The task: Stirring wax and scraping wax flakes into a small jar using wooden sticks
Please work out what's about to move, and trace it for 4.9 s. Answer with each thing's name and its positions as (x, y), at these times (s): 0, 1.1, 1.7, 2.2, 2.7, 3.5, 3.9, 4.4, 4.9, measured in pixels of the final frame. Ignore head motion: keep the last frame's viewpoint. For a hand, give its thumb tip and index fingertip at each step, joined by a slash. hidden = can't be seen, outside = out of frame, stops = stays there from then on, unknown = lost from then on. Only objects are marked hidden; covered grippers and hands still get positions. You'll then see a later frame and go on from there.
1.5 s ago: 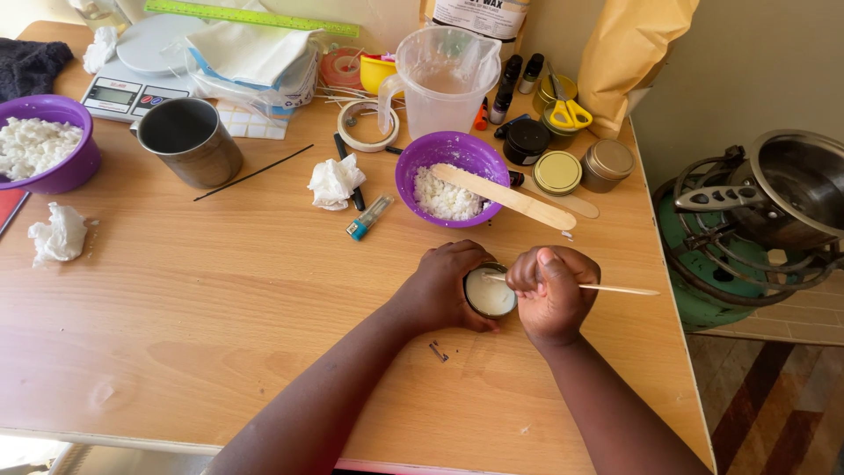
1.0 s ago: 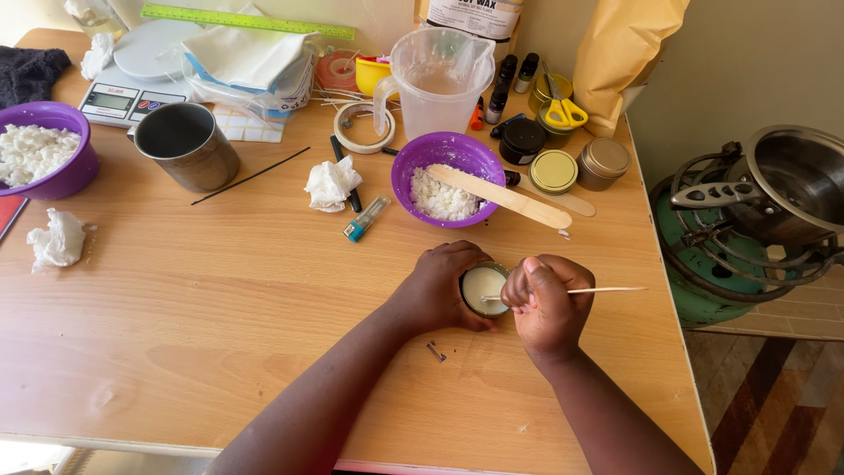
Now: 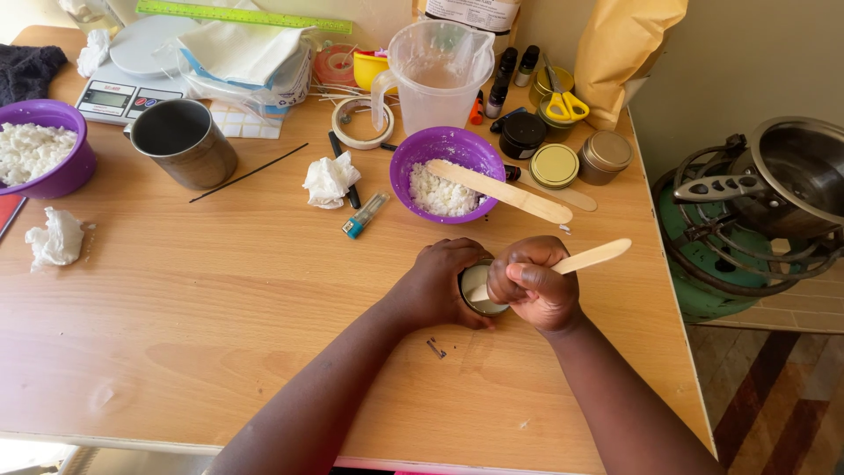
flat wooden craft stick: (554, 268) (560, 275) (568, 271) (590, 283) (563, 286) (583, 266) (563, 282) (561, 274) (599, 268)
left hand: (493, 328)/(496, 262) (487, 327)/(494, 261) (491, 331)/(497, 265) (493, 327)/(483, 250) (492, 318)/(490, 256) (488, 315)/(492, 255) (488, 314)/(494, 256) (489, 317)/(493, 257) (491, 321)/(478, 244)
right hand: (507, 276)/(538, 294) (514, 259)/(535, 295) (521, 277)/(556, 294) (552, 253)/(563, 294) (530, 253)/(533, 291) (544, 257)/(565, 286) (519, 261)/(537, 293) (512, 278)/(540, 295) (569, 244)/(582, 280)

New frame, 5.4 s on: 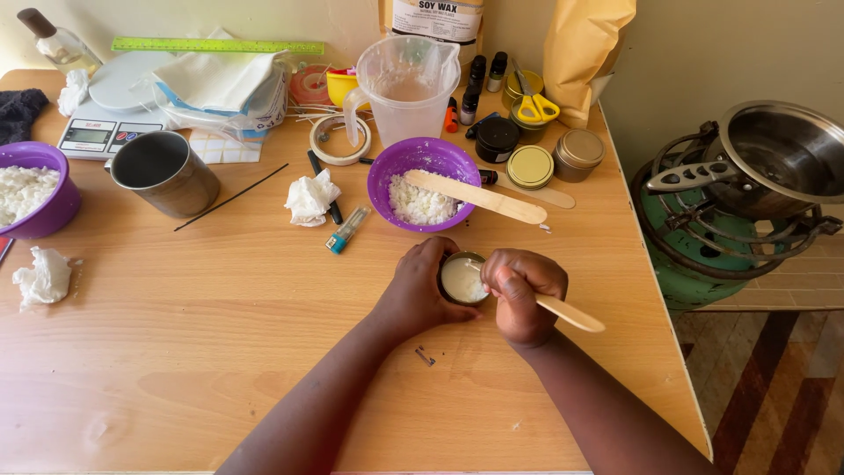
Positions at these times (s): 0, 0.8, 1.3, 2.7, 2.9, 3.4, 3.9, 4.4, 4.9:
flat wooden craft stick: (538, 298) (528, 260) (534, 263) (542, 282) (534, 281) (533, 269) (548, 282) (517, 302) (519, 279)
left hand: (475, 317)/(457, 254) (466, 309)/(468, 252) (465, 320)/(473, 253) (471, 312)/(472, 253) (471, 311)/(472, 252) (471, 312)/(476, 255) (473, 324)/(464, 257) (473, 314)/(472, 256) (467, 316)/(474, 259)
right hand: (494, 266)/(510, 302) (487, 275)/(516, 278) (491, 281)/(525, 282) (496, 266)/(519, 292) (488, 261)/(509, 286) (492, 293)/(523, 288) (502, 267)/(525, 294) (471, 278)/(489, 305) (474, 304)/(513, 297)

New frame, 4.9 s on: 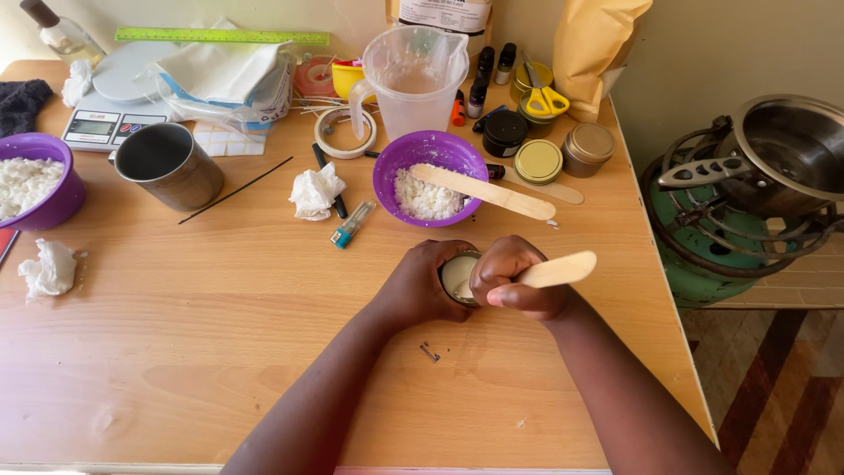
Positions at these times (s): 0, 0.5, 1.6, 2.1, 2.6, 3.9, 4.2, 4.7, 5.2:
small round metal tin of wax: (460, 278) (467, 278) (465, 273) (464, 284) (472, 279) stops
flat wooden craft stick: (529, 277) (553, 282) (551, 274) (527, 279) (554, 265) (549, 252) (556, 271) (539, 264) (572, 251)
left hand: (473, 313)/(482, 256) (474, 322)/(462, 245) (468, 310)/(477, 248) (466, 316)/(481, 253) (461, 317)/(469, 226) (475, 318)/(479, 257) stops
right hand: (483, 302)/(522, 295) (508, 267)/(531, 293) (504, 272)/(531, 290) (479, 279)/(503, 296) (510, 276)/(536, 287) (513, 269)/(537, 276) (510, 255)/(529, 279) (497, 278)/(523, 280) (536, 255)/(559, 271)

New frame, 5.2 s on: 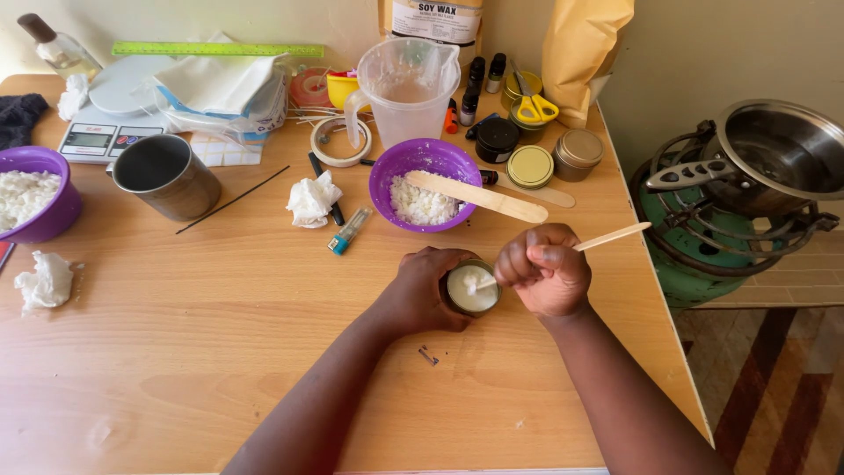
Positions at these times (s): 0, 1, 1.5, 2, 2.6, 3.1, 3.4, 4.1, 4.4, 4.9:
small round metal tin of wax: (471, 288) (420, 233) (433, 183) (418, 179) (422, 175) (396, 167) (401, 171) (421, 179) stops
flat wooden craft stick: (564, 252) (522, 252) (502, 237) (493, 249) (475, 269) (503, 246) (481, 253) (484, 267) (484, 262) (490, 265)
left hand: (471, 323)/(480, 262) (418, 251)/(405, 193) (429, 197)/(423, 158) (415, 190)/(413, 164) (418, 192)/(433, 169) (386, 187)/(402, 157) (388, 188)/(404, 159) (413, 194)/(438, 175) (410, 192)/(436, 174) (404, 193)/(431, 172)
right hand: (530, 257)/(553, 272) (520, 234)/(509, 246) (485, 225)/(494, 228) (472, 237)/(480, 242) (444, 257)/(453, 257) (485, 226)/(489, 235) (454, 248)/(465, 250) (454, 253)/(466, 260) (454, 250)/(465, 254) (463, 246)/(471, 254)

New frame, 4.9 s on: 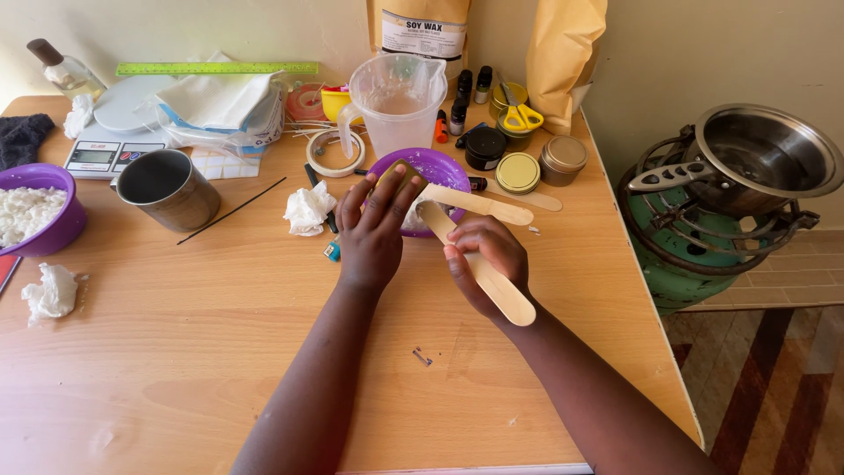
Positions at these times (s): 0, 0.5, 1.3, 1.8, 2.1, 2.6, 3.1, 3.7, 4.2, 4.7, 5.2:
small round metal tin of wax: (402, 182) (399, 182) (450, 298) stops
flat wooden craft stick: (475, 263) (471, 262) (499, 237) (452, 264) (378, 233) (334, 221) (337, 222) (351, 223) stops
flat wooden craft stick: (470, 202) (470, 202) (470, 202) (470, 202) (470, 202) (454, 197) (451, 197) (427, 211) (437, 206) (419, 221) (428, 216)
left hand: (394, 198)/(418, 178) (393, 198)/(416, 177) (441, 334)/(451, 265) (436, 258)/(438, 228) (392, 221)/(388, 210) (347, 208)/(351, 221) (352, 209)/(357, 219) (362, 210)/(366, 223) stops
right hand: (449, 245)/(457, 253) (448, 246)/(456, 255) (478, 218)/(481, 222) (419, 268)/(456, 237) (441, 247)/(500, 212) (487, 211)/(521, 197) (481, 216)/(479, 205) (453, 240)/(446, 229) (459, 233)/(450, 222) (442, 257)/(432, 244) (449, 246)/(440, 233)

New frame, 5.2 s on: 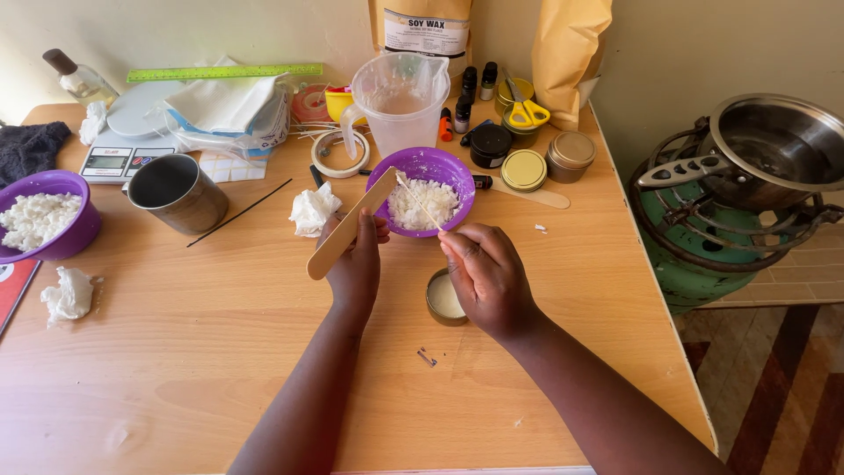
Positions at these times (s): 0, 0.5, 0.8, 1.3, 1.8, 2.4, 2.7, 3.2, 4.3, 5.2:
flat wooden craft stick: (352, 223) (333, 225) (344, 224) (378, 232) (434, 274) (541, 226) (506, 252) (512, 272) (507, 258) (512, 263)
flat wooden craft stick: (427, 216) (454, 198) (468, 195) stops
left hand: (363, 208)/(367, 223) (347, 209)/(351, 223) (350, 210)/(352, 212) (379, 227)/(383, 210) (432, 302)/(436, 260) (458, 347)/(447, 278) (473, 334)/(466, 270) (471, 329)/(461, 268) stops
right hand: (449, 246)/(440, 233) (494, 209)/(494, 198) (507, 196)/(522, 188) (500, 197)/(520, 187) (417, 306)/(416, 288) (561, 212)/(562, 206) (494, 237)/(501, 250) (466, 251)/(481, 287) (463, 247)/(484, 281) (468, 249)/(488, 279)

